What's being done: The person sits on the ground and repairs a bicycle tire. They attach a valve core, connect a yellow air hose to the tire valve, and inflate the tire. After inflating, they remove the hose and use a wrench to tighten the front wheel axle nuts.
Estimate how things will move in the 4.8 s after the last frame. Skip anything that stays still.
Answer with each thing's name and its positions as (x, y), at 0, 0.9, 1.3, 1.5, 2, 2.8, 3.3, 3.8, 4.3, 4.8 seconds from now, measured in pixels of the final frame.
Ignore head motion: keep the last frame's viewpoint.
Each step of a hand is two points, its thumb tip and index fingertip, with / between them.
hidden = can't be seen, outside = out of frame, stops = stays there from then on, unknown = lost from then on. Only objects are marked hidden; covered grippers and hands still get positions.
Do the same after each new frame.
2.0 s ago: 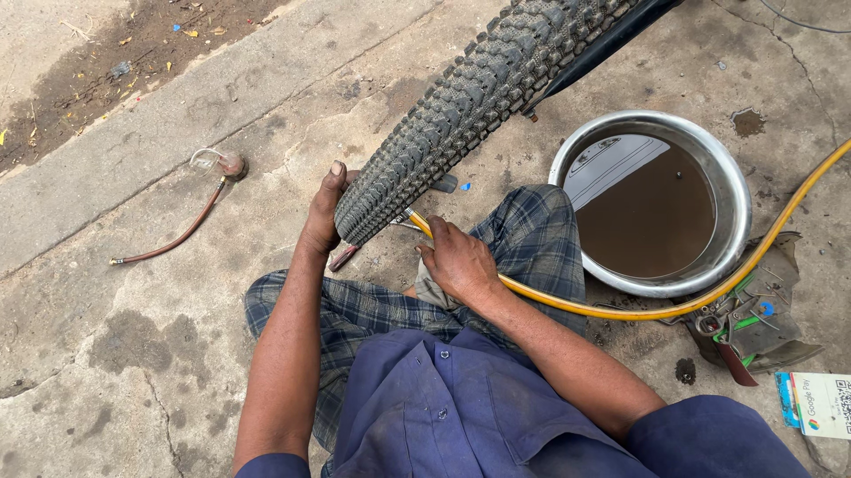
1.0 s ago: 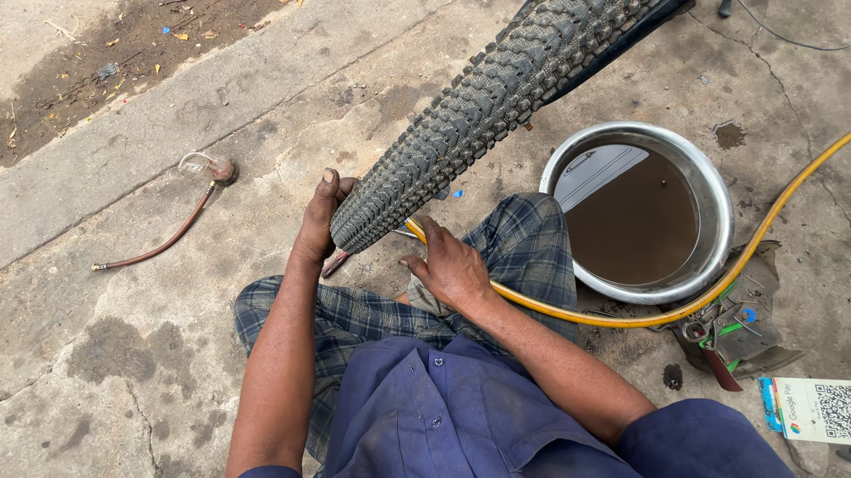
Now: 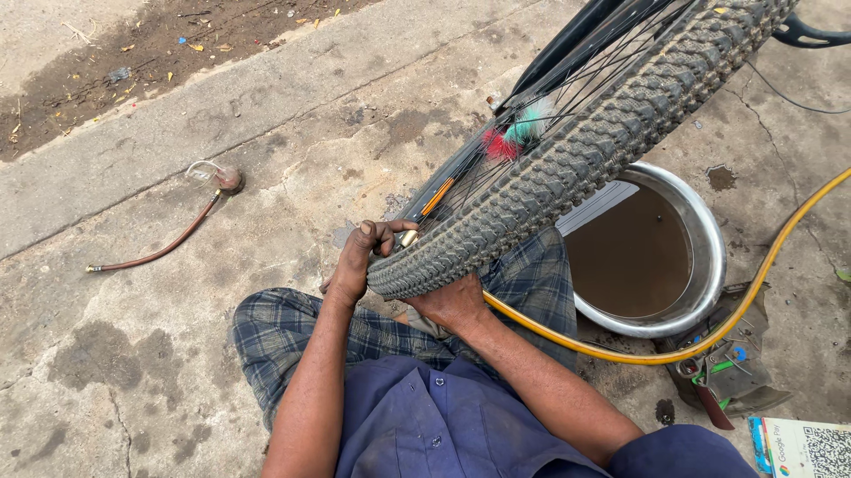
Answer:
yellow air hose: (725, 329) (741, 315) (754, 305) (764, 299) (764, 302) (768, 300) (772, 295) (776, 297) (788, 285) (787, 287)

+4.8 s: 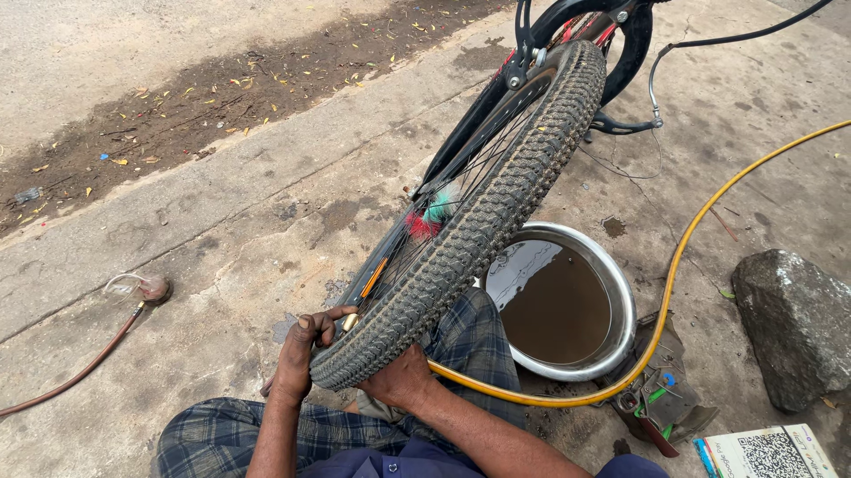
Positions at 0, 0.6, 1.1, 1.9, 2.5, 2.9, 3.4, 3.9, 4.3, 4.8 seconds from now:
bicycle with knobby front tire: (479, 219) (479, 220) (480, 221) (484, 215) (481, 222) (469, 200) (442, 181) (440, 184) (416, 207) (387, 224)
yellow air hose: (664, 312) (664, 313) (665, 310) (654, 305) (665, 308) (679, 315) (676, 306) (692, 306) stops
left hand: (300, 319)/(326, 345) (301, 318)/(329, 345) (301, 317)/(327, 344) (390, 390)/(361, 325) (398, 388)/(349, 312) (359, 345)/(313, 304) (329, 323)/(282, 280) (332, 317)/(279, 284) (332, 320)/(284, 292) (332, 327)/(273, 298)
right hand: (341, 372)/(351, 350) (342, 373)/(352, 349) (342, 374)/(353, 349) (352, 376)/(356, 344) (355, 368)/(355, 344) (378, 346)/(389, 327) (359, 434)/(366, 397) (427, 312)/(440, 293) (506, 306)/(520, 317) (341, 342)/(341, 340)

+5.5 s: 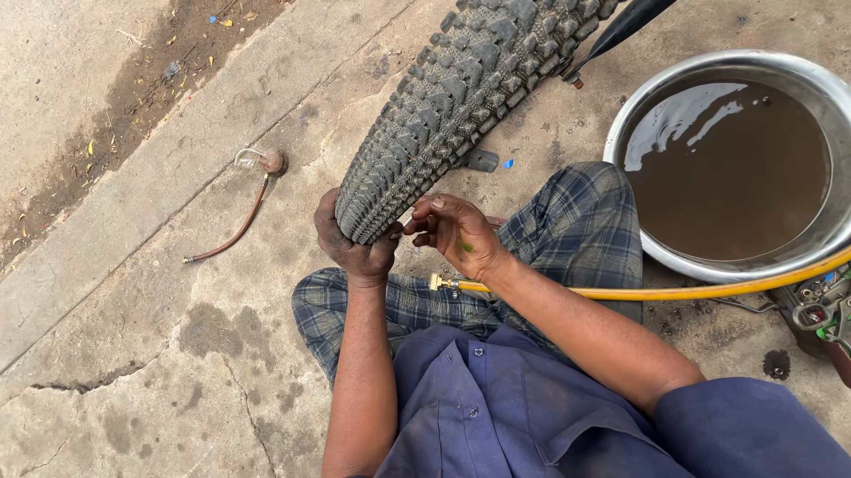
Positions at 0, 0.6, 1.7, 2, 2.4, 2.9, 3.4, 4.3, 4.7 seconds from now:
bicycle with knobby front tire: (445, 100) (503, 55) (561, 32) (556, 38) (560, 34) (566, 30) (565, 35) (562, 43) (561, 44)
left hand: (402, 215)/(340, 192) (406, 229)/(348, 211) (415, 232)/(358, 210) (409, 229)/(354, 208) (414, 232)/(360, 212) (419, 235)/(361, 212) stops
right hand: (439, 199)/(426, 214) (454, 203)/(431, 216) (413, 215)/(410, 217) (414, 209)/(407, 201) (413, 220)/(405, 205) (410, 216)/(408, 206) (413, 219)/(412, 208) (425, 221)/(413, 215) (439, 216)/(422, 207)

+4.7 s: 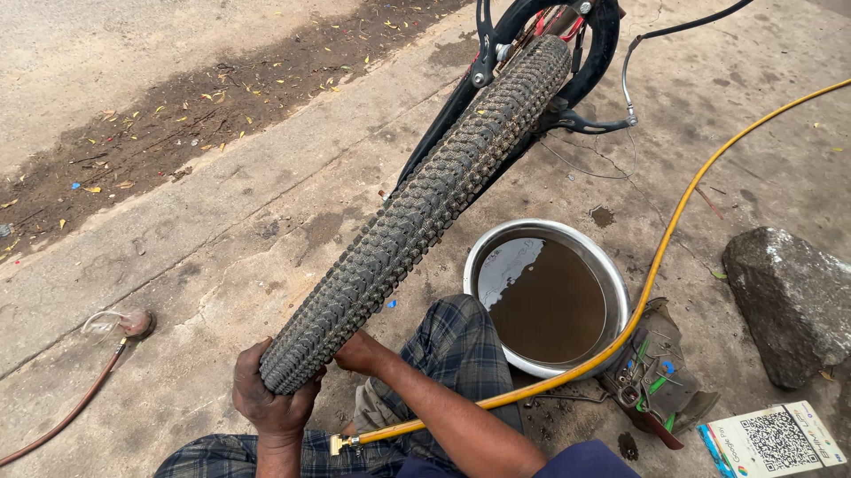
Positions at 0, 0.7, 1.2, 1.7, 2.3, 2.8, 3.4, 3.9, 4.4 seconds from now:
bicycle with knobby front tire: (423, 206) (419, 203) (420, 209) (392, 247) (411, 285) (391, 314) (380, 310) (387, 264) (421, 247)
short reddish hose with gauge: (85, 400) (85, 400) (85, 400) (85, 400) (85, 400) (85, 400) (85, 400) (100, 401) (114, 414)
left hand: (326, 361)/(267, 344) (322, 359)/(265, 344) (323, 356)/(276, 339) (345, 353)/(290, 328) (394, 369)/(354, 328) (399, 386)/(361, 340) (320, 387)/(314, 337) (165, 383)/(125, 378) (174, 393)/(138, 388)
right hand: (333, 346)/(315, 339) (327, 345)/(314, 343) (314, 341)/(310, 335) (418, 277)/(416, 277) (434, 212)/(412, 217) (434, 227)/(409, 224) (487, 329)/(437, 280) (492, 410)/(460, 323) (508, 415)/(467, 335)

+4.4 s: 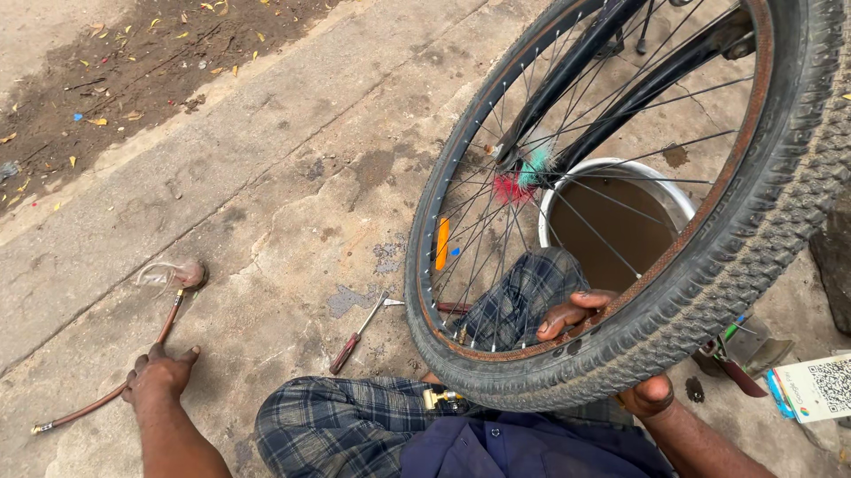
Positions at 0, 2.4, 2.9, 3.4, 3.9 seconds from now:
bicycle with knobby front tire: (598, 199) (689, 187) (737, 176) (737, 176) (689, 120)
left hand: (198, 348)/(157, 343) (258, 361)/(236, 355) (435, 248)/(414, 218) (602, 126)/(575, 64) (757, 212)/(763, 139)
right hand: (659, 390)/(575, 297) (618, 381)/(553, 296) (687, 224)/(699, 192) (711, 4)/(703, 3) outside

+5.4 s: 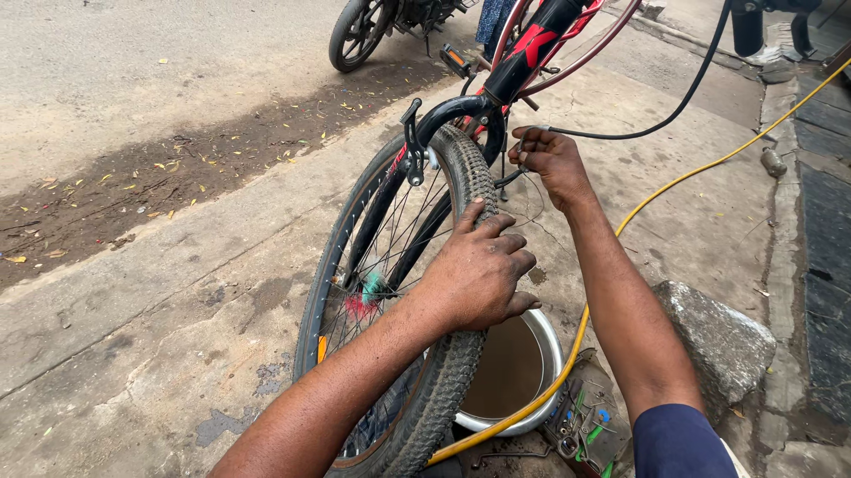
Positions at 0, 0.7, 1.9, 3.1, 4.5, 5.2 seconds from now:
bicycle with knobby front tire: (406, 252) (415, 268) (419, 259) (451, 252) (313, 228) (330, 206)
black brake cable: (669, 119) (677, 125) (679, 119) (672, 103) (583, 77) hidden
left hand: (533, 303)/(524, 262) (431, 166)/(385, 122) (428, 103)/(437, 100) (488, 151)/(483, 99) (457, 161)/(461, 95) (490, 164)/(458, 93)
right hand: (521, 156)/(518, 135) (522, 142)/(516, 136) (514, 133)/(509, 130) (494, 118)/(495, 124) (481, 101)/(481, 113) (527, 161)/(522, 163)

